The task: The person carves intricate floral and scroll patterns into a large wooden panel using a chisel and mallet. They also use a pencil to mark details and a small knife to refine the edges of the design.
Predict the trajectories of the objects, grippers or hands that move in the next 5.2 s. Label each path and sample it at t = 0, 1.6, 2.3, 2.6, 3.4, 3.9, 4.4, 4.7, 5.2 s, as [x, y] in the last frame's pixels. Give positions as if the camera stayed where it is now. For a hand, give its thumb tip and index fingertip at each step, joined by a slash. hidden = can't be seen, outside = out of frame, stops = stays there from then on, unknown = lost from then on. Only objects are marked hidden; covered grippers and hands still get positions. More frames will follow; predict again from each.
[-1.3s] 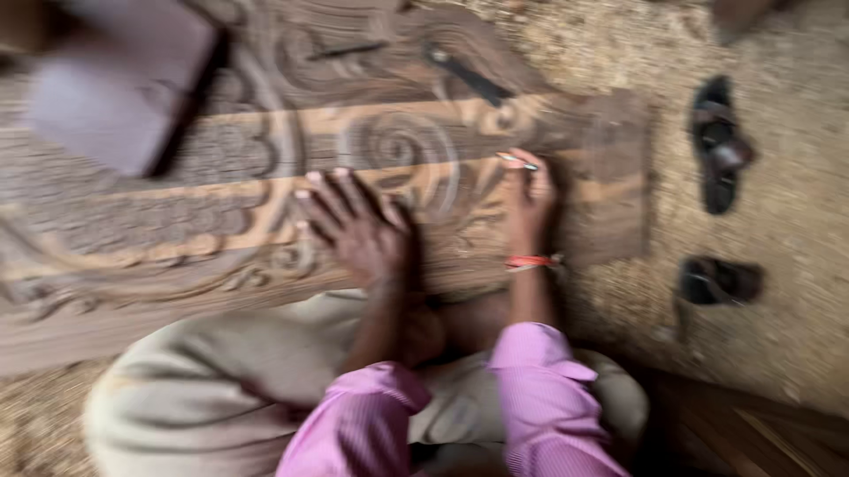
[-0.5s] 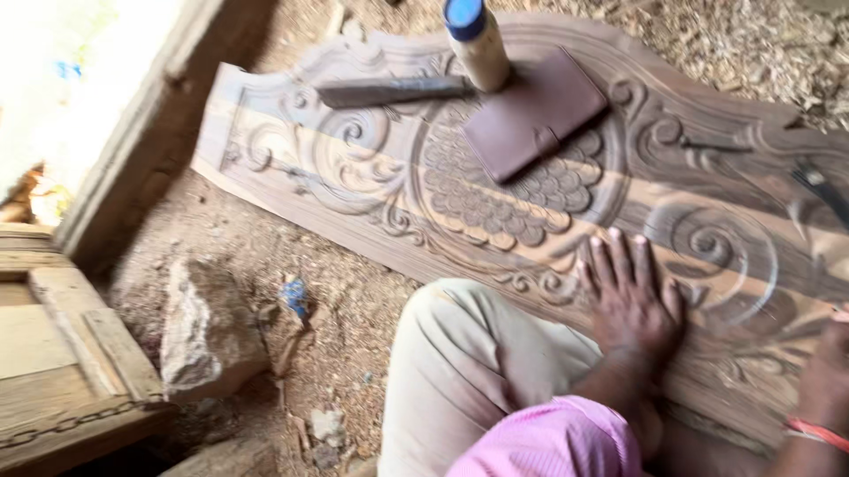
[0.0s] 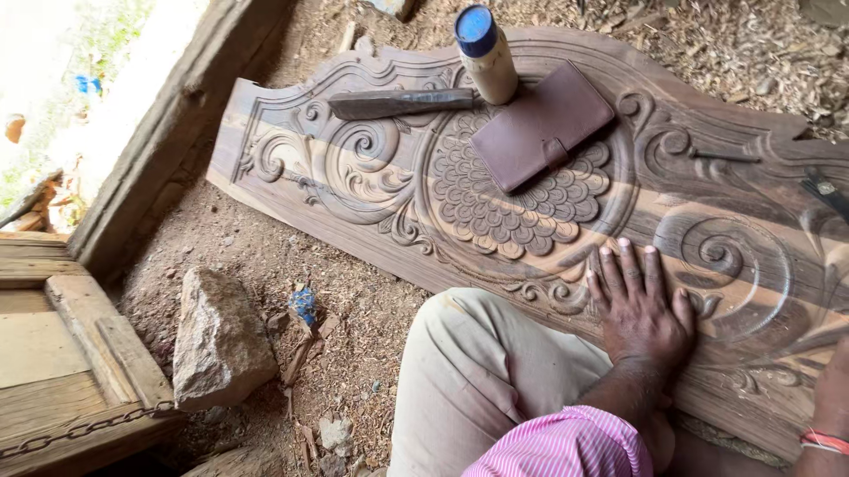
left hand: [679, 289]/[644, 245] [733, 339]/[695, 288] [765, 339]/[722, 284] [776, 351]/[737, 295] [753, 390]/[711, 334] stops
right hand: [844, 326]/[848, 310] outside unknown

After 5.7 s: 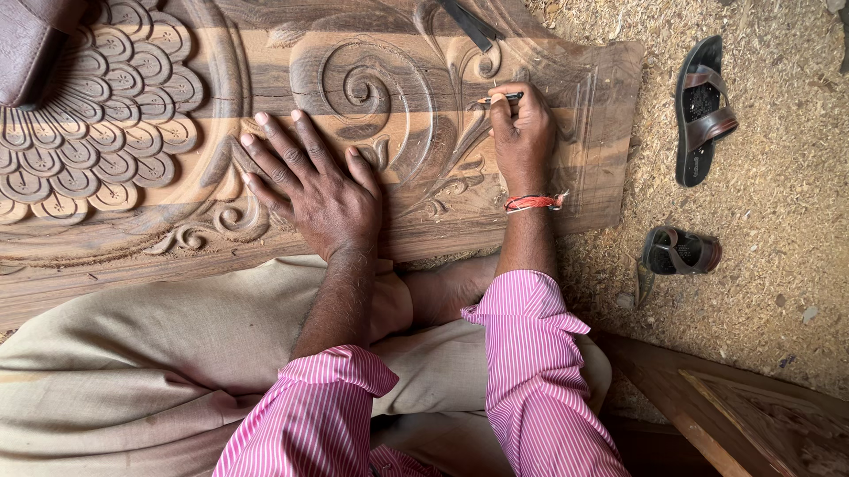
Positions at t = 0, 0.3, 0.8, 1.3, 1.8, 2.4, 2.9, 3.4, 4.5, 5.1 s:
small flat metal scraper blade: [503, 98] [506, 103] [520, 112] [513, 21] outside [412, 16] [355, 53] [300, 45] [283, 44] [282, 46]
bunch of thin dark chisels: [467, 21] [467, 21] [467, 21] outside outside [385, 151] hidden hidden [403, 189] [403, 189]
left hand: [349, 147]/[290, 110] [348, 146]/[289, 110] [351, 147]/[292, 110] [349, 145]/[292, 104] [349, 140]/[292, 100] [341, 136]/[286, 94] [331, 134]/[288, 97] [311, 140]/[270, 96] [303, 139]/[246, 96] [297, 140]/[242, 99]
right hand: [497, 98]/[495, 93] [502, 101]/[500, 98] [517, 104]/[512, 101] [481, 59]/[489, 27] [452, 21]/outside [418, 161]/[425, 133] [358, 52]/[343, 47] [290, 49]/[289, 32] [278, 43]/[269, 35] [279, 46]/[270, 32]

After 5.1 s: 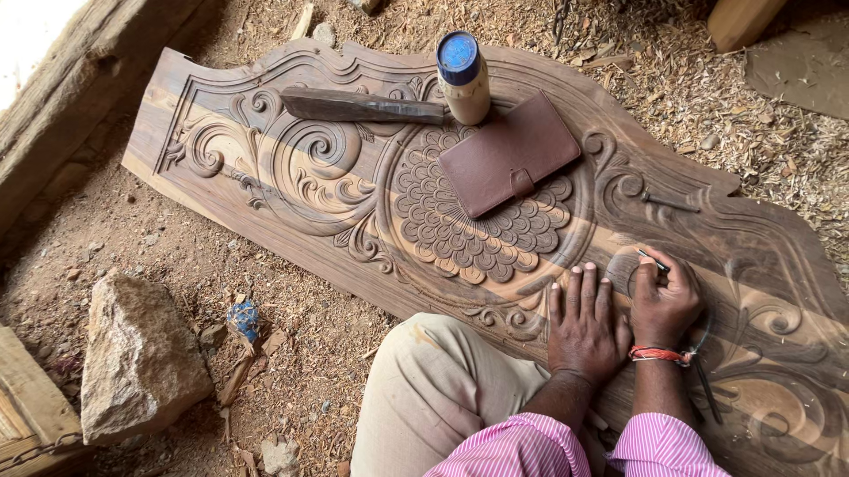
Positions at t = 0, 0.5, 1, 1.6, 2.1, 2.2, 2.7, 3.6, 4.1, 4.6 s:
small flat metal scraper blade: [653, 260] [659, 260] [666, 264] [666, 272] [665, 274] [665, 272] [671, 278] [757, 313] [690, 299] [688, 300]
long dark bar mallet: [363, 107] [363, 107] [363, 107] [347, 126] [343, 255] [343, 254] [385, 258] stops
left hand: [621, 317]/[601, 275] [624, 318]/[603, 275] [574, 270]/[564, 258] [411, 140]/[421, 114] [399, 277]/[420, 251] [417, 283]/[428, 260] [623, 305]/[611, 261] [656, 322]/[632, 269] [658, 326]/[633, 273] [657, 325]/[637, 267]
right hand: [651, 259]/[650, 249] [657, 257]/[656, 251] [663, 262]/[659, 254] [663, 270]/[659, 262] [660, 270]/[658, 263] [661, 272]/[659, 264] [664, 275]/[664, 263] [757, 317]/[760, 304] [681, 296]/[683, 287] [685, 293]/[688, 286]

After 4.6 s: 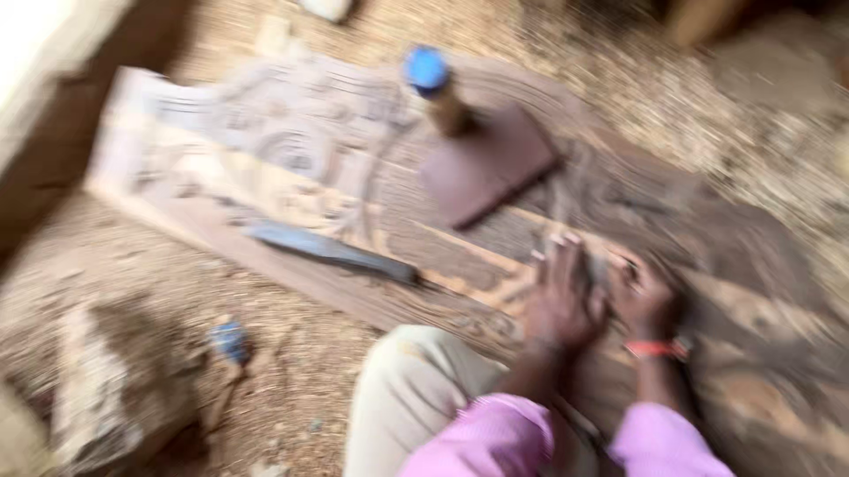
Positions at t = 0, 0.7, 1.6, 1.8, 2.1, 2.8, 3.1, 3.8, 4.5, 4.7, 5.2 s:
small flat metal scraper blade: [621, 262] [618, 263] [621, 273] [639, 273] [658, 268] [666, 270] [663, 269] [685, 266] [719, 278] [742, 286] [722, 277]
left hand: [597, 290]/[575, 238] [594, 290]/[569, 244] [599, 299]/[575, 254] [599, 301]/[574, 255] [601, 301]/[574, 254] [606, 303]/[581, 257] stops
right hand: [617, 256]/[619, 249] [614, 258]/[613, 251] [617, 269]/[619, 259] [635, 268]/[637, 257] [656, 271]/[660, 259] [662, 272]/[666, 262] [661, 272]/[669, 263] [682, 268]/[683, 261] [718, 276]/[717, 271] [741, 285]/[733, 279] [723, 276]/[720, 274]

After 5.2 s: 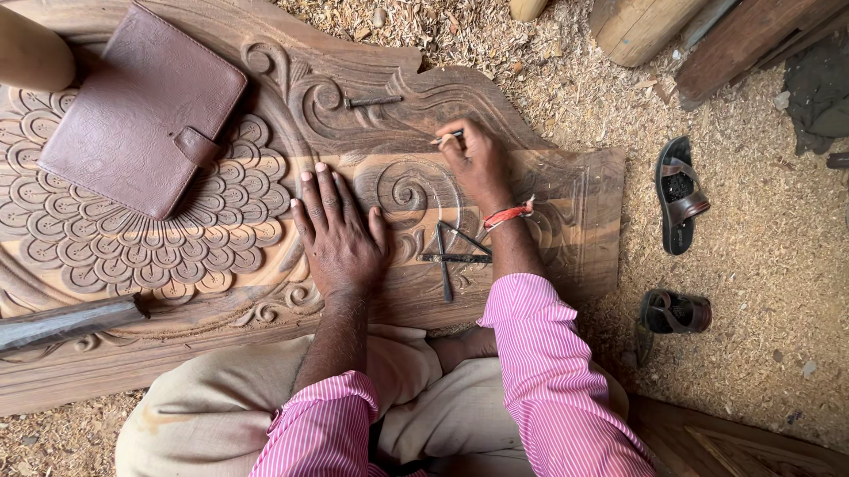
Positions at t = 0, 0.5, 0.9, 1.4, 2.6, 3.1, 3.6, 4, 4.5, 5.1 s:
small flat metal scraper blade: [447, 136] [428, 113] [396, 76] [407, 99] [459, 129] [508, 99] [391, 80] [473, 134] [491, 138] [487, 146]
nail-like metal punch: [373, 101] [373, 101] [372, 101] [371, 102] [378, 158] stops
right hand: [447, 135]/[445, 134] [429, 118]/[422, 106] [402, 81]/[385, 67] [404, 101]/[399, 95] [460, 131]/[457, 129] [499, 97]/[488, 84] [395, 112]/[383, 94] [480, 144]/[481, 125] [494, 139]/[490, 129] [487, 144]/[481, 142]

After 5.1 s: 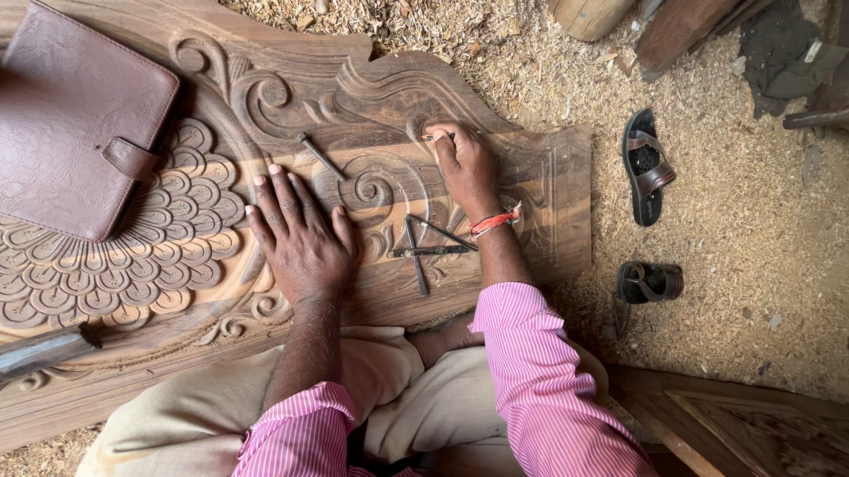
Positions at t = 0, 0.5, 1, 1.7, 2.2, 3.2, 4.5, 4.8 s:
small flat metal scraper blade: [439, 135] [449, 151] [426, 116] [423, 113] [432, 101] [447, 108] [440, 134] [442, 141]
right hand: [439, 133]/[432, 131] [449, 146]/[446, 148] [422, 117]/[420, 111] [419, 117]/[419, 112] [424, 101]/[425, 101] [444, 105]/[440, 107] [432, 139]/[429, 134] [438, 141]/[436, 141]

